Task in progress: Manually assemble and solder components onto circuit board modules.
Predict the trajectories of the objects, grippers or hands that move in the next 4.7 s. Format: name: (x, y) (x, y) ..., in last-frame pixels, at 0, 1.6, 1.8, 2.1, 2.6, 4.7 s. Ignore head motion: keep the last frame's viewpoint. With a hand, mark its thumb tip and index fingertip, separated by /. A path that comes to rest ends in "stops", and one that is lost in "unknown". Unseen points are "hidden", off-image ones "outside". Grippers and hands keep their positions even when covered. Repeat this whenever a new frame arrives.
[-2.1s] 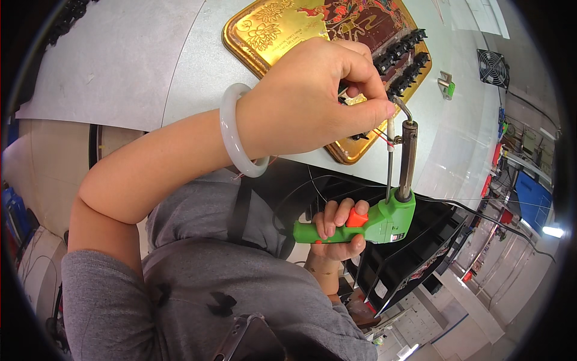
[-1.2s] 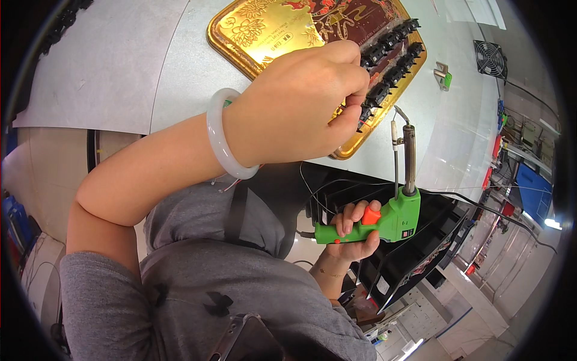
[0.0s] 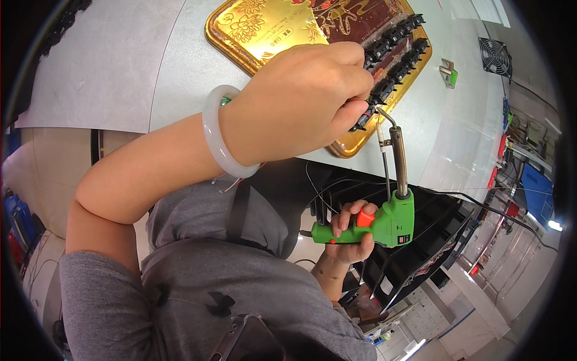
green soldering gun: (390, 220) (372, 222) (376, 224) (380, 225) hidden (386, 227)
right hand: (372, 239)/(366, 209) (338, 217)/(348, 194) (344, 224)/(355, 199) (349, 227)/(359, 200) unknown

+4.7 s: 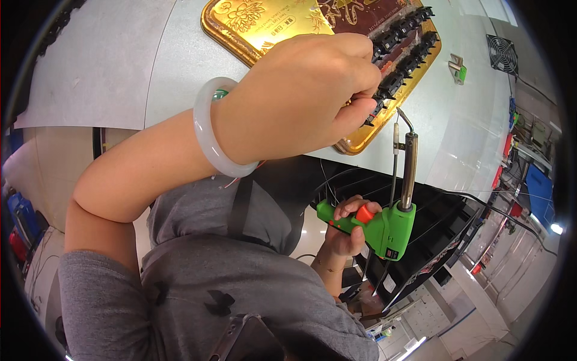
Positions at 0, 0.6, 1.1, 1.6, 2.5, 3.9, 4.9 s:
green soldering gun: (390, 227) (384, 228) (381, 229) (375, 226) (368, 222) (364, 235) (406, 254)
bunch of thin red and black wires: (232, 182) (231, 182) hidden hidden (231, 183) (256, 171) (257, 171)
right hand: (359, 233)/(369, 203) (351, 230)/(363, 200) (346, 227)/(361, 199) (341, 218)/(358, 193) (335, 205)/(355, 185) (358, 225)/(364, 224) (382, 248)/(396, 230)

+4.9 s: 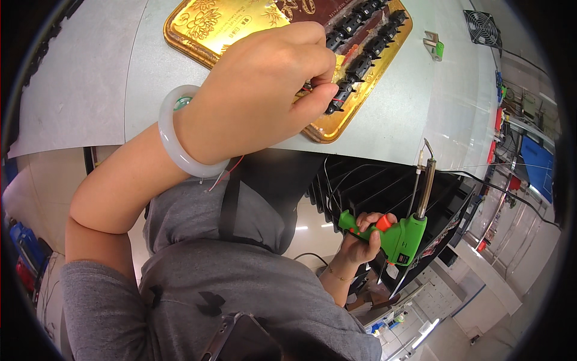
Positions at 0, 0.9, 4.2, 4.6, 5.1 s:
green soldering gun: (403, 237) (399, 222) (369, 208) (367, 208) (377, 213)
right hand: (377, 234)/(390, 214) (376, 227)/(383, 204) (332, 207)/(345, 184) (329, 203)/(343, 181) (339, 212)/(353, 187)

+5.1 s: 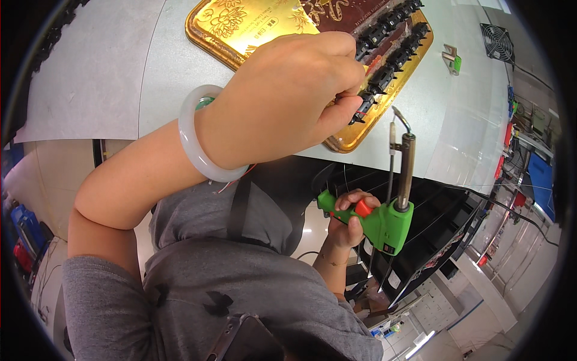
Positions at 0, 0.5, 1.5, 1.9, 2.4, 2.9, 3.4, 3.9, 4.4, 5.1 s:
green soldering gun: (388, 225) (394, 217) (400, 214) (399, 216) (397, 215) (395, 215) (393, 215) (393, 213) (396, 215) (389, 217)
bunch of thin red and black wires: (247, 171) (276, 170) (339, 168) (336, 167) (333, 166) (329, 167) (329, 169) (327, 169) (341, 115) (247, 175)
right hand: (351, 221)/(366, 197) (364, 231)/(369, 203) (375, 239)/(372, 208) (372, 242)/(371, 211) (369, 238)/(369, 208) unknown

